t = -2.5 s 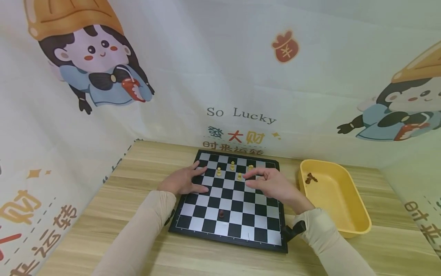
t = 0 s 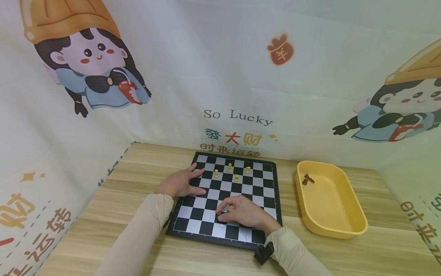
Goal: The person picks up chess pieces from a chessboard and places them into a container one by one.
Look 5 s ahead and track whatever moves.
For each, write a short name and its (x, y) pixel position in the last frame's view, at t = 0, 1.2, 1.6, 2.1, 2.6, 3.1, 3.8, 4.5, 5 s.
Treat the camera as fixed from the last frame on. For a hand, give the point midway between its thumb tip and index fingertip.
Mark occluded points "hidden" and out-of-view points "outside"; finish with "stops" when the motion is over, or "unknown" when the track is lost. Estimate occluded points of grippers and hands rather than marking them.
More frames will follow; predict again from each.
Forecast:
dark brown chess pawn: (220, 214) (237, 195) (249, 185) (265, 175) (277, 170) (293, 162) (309, 163) (313, 173) (312, 176)
right hand: (213, 210) (229, 192) (241, 183) (255, 174) (266, 170) (280, 162) (295, 161) (300, 169) (299, 170)

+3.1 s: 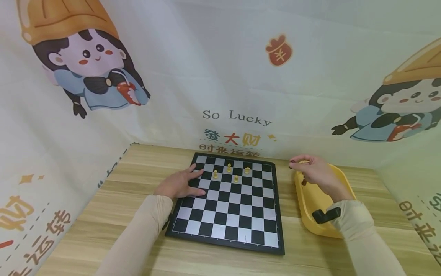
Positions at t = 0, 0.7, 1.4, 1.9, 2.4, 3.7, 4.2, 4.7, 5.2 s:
dark brown chess pawn: (292, 163) (308, 163) (312, 173) (311, 176) stops
right hand: (280, 162) (294, 161) (299, 169) (299, 170) (298, 166) (257, 158) (247, 161) (242, 163) (239, 164)

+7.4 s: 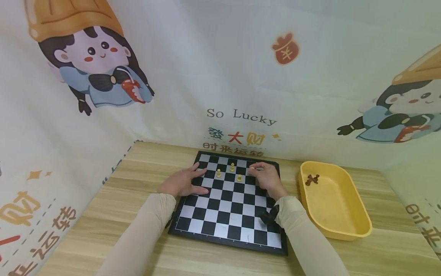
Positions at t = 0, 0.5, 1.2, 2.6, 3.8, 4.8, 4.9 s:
cream chess piece: (252, 169) (258, 163) (271, 162) (309, 166) (313, 180) hidden hidden
right hand: (242, 166) (247, 161) (260, 160) (294, 165) (301, 177) (287, 162) (282, 161)

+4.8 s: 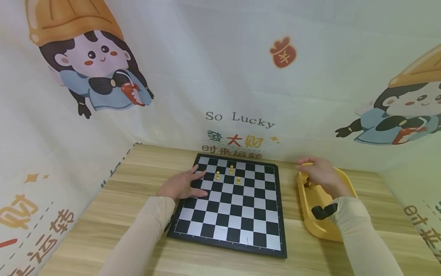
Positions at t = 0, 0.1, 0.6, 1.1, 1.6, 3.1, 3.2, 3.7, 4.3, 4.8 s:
small cream chess pawn: (238, 181) (238, 181) (238, 181) (238, 181) (238, 181) (239, 179) (239, 178) (238, 178) (242, 176) (252, 172)
right hand: (285, 164) (281, 163) (260, 164) (242, 164) (231, 169) (229, 177) (229, 177) (229, 177) (233, 175) (243, 171)

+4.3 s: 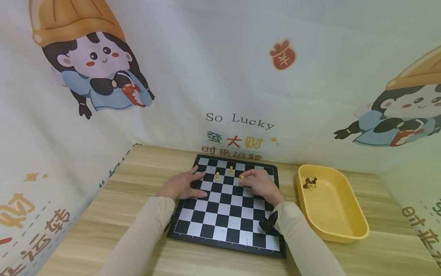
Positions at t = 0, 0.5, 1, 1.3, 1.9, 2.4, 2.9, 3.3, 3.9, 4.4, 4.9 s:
small cream chess pawn: (242, 177) (252, 173) (265, 169) (269, 170) (285, 169) (299, 167) (315, 165) (319, 170) (322, 177) stops
right hand: (232, 176) (243, 172) (253, 169) (258, 169) (272, 170) (285, 166) (298, 164) (304, 168) (306, 174) (306, 175) (303, 168)

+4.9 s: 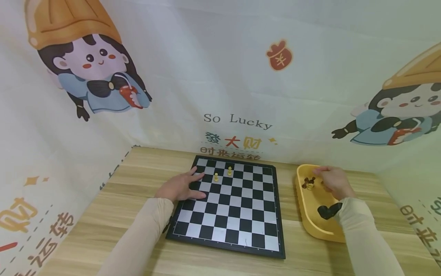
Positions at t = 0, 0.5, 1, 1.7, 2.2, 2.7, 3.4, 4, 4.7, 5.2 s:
right hand: (302, 167) (290, 159) (267, 158) (241, 160) (230, 163) (225, 164) stops

